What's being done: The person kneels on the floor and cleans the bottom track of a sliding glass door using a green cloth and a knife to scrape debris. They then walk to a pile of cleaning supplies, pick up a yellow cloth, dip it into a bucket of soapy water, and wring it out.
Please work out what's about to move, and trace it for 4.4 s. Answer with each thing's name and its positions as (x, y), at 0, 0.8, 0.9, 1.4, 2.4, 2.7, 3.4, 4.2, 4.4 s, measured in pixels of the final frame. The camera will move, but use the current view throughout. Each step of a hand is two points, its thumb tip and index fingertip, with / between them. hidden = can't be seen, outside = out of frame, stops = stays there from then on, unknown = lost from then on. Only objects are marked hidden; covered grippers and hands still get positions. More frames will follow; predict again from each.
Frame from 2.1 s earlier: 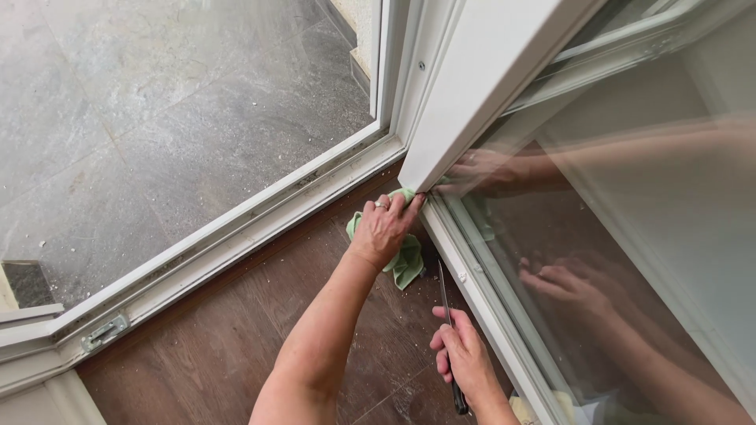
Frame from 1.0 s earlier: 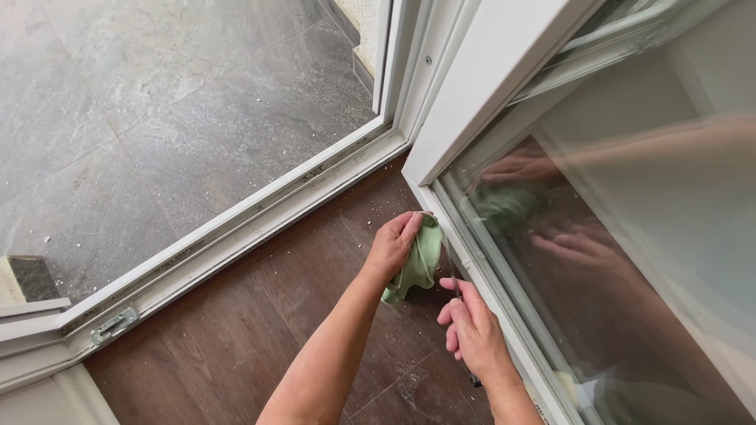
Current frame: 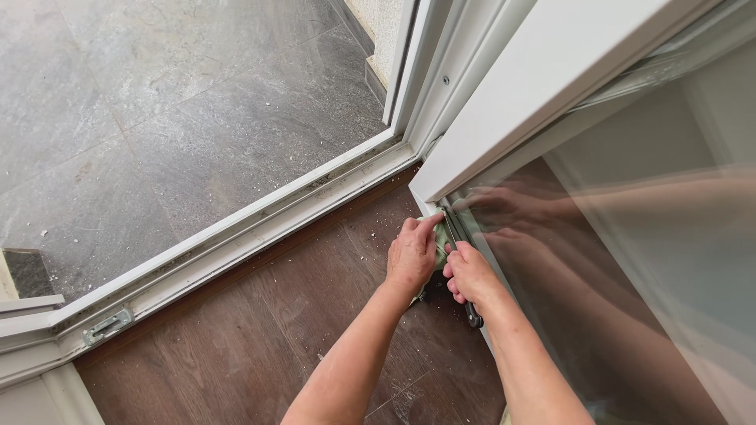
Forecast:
green cloth: (437, 246) (439, 255) (439, 255) (437, 246) (455, 292) (445, 240) (439, 263) (408, 384) (368, 376)
black-handled knife: (459, 267) (453, 255) (454, 255) (445, 248) (501, 420) outside outside (479, 332) (471, 325)
left hand: (432, 236)/(443, 218) (435, 244)/(440, 223) (435, 240)/(440, 220) (425, 245)/(430, 222) (452, 309)/(454, 289) (461, 271)/(458, 242) (468, 291)/(460, 251) (413, 373)/(404, 374) (364, 354)/(358, 355)
right hand: (454, 258)/(448, 253) (455, 261)/(451, 258) (450, 255)/(446, 253) (444, 259)/(443, 244) outside unknown

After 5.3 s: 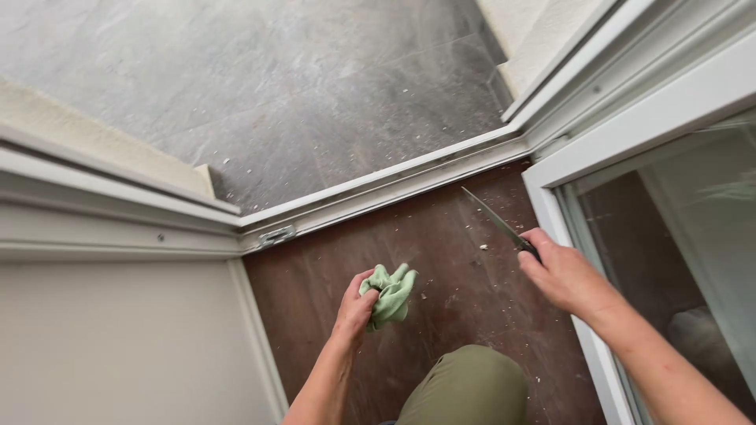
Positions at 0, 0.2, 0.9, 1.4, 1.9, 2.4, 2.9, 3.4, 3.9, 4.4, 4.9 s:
green cloth: (390, 295) (375, 299) (270, 343) (337, 307) (288, 293) (306, 247) (311, 264) (230, 255) (247, 271) (268, 287) (286, 292)
black-handled knife: (510, 231) (503, 218) (388, 232) (294, 240) (286, 248) (259, 278) (274, 292) (286, 300) (283, 310) (272, 316) (280, 320)
left hand: (380, 298)/(379, 270) (368, 278)/(367, 276) (258, 314)/(261, 309) (324, 288)/(326, 280) (251, 282)/(281, 272) (288, 258)/(290, 229) (305, 287)/(312, 290) (294, 301)/(286, 290) (276, 314)/(261, 297) (273, 307)/(275, 284) (286, 318)/(284, 292)
right hand: (522, 256)/(521, 240) (515, 240)/(511, 224) (398, 241)/(383, 236) (307, 249)/(290, 239) (296, 255)/(284, 246) (328, 237)/(325, 243) (291, 250)/(296, 264) (243, 259)/(226, 243) (240, 261)/(236, 256) (247, 262)/(248, 246) (257, 267)/(253, 251)

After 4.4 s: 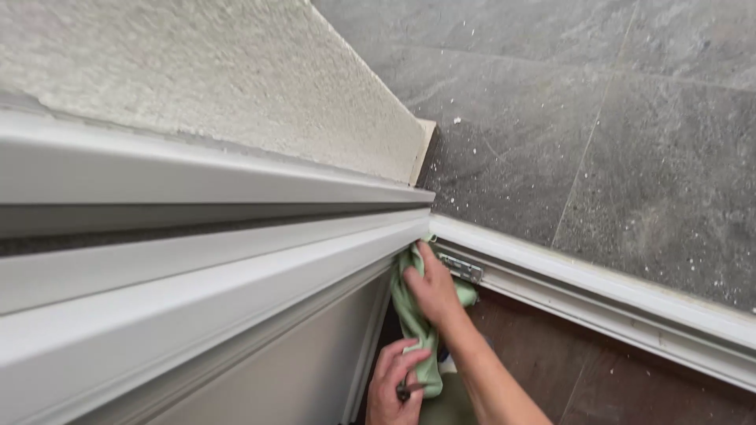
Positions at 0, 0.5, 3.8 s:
green cloth: (413, 309) (425, 317) outside
black-handled knife: (404, 391) (407, 377) (376, 59)
left hand: (410, 373)/(428, 353) (413, 376)/(428, 348) (390, 55)/(390, 73)
right hand: (410, 270)/(419, 241) (414, 270)/(419, 241) outside

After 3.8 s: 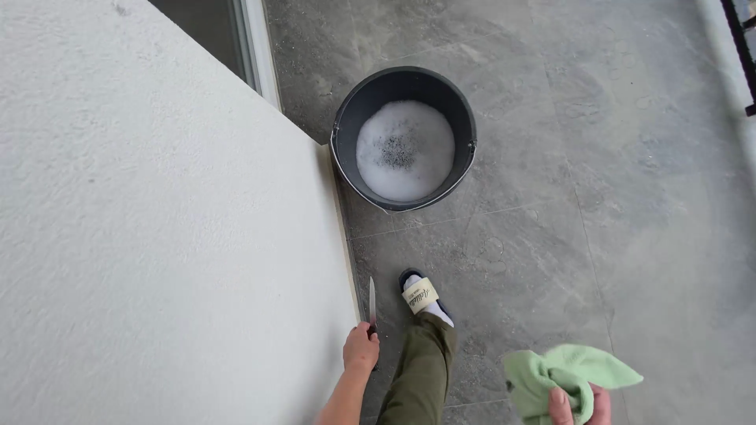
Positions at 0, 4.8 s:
left hand: (372, 334)/(369, 328) outside

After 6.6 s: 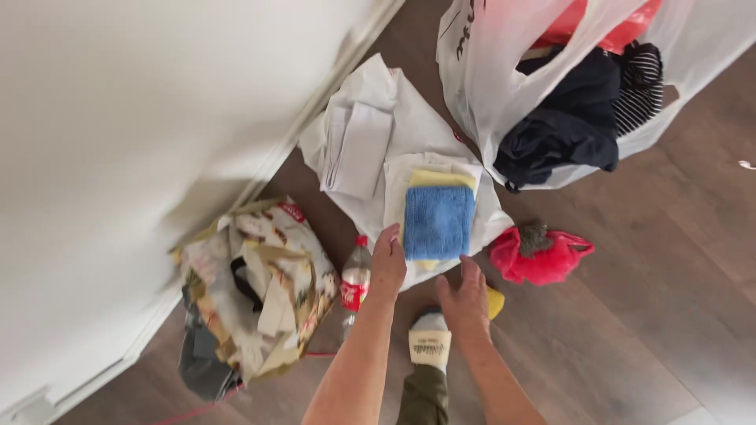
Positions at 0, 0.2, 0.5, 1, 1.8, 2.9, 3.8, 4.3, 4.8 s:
yellow cloth: (439, 181) (439, 181) (444, 233) (378, 354) outside outside outside outside outside
blue cloth: (438, 222) (441, 216) (463, 231) (512, 359) (400, 217) (400, 217) hidden hidden hidden
left hand: (393, 237)/(395, 222) (403, 223)/(406, 219) (450, 240)/(443, 236) (365, 341)/(376, 345) outside outside outside outside outside
right hand: (438, 278)/(461, 254) (410, 249)/(452, 216) (444, 257)/(468, 238) (511, 368)/(515, 361) outside outside outside outside outside

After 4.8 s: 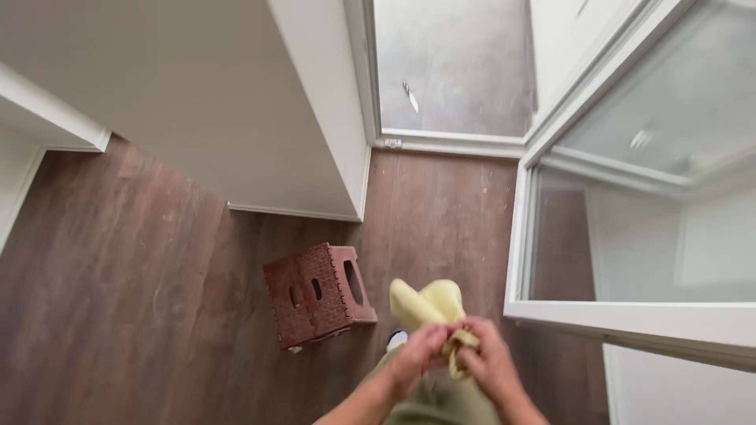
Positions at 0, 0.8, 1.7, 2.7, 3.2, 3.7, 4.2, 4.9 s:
yellow cloth: (435, 314) (500, 57) outside (263, 50) (267, 43) (272, 36) (272, 34) (265, 12)
left hand: (443, 329)/(460, 331) (393, 185)/(399, 189) outside (276, 55)/(262, 57) (293, 87)/(296, 93) (268, 56)/(276, 56) (270, 38)/(276, 34) outside
right hand: (466, 352)/(458, 326) (512, 54)/(508, 52) outside (273, 37)/(262, 39) (297, 77)/(296, 80) (268, 13)/(269, 18) (275, 30)/(269, 30) (262, 17)/(269, 19)

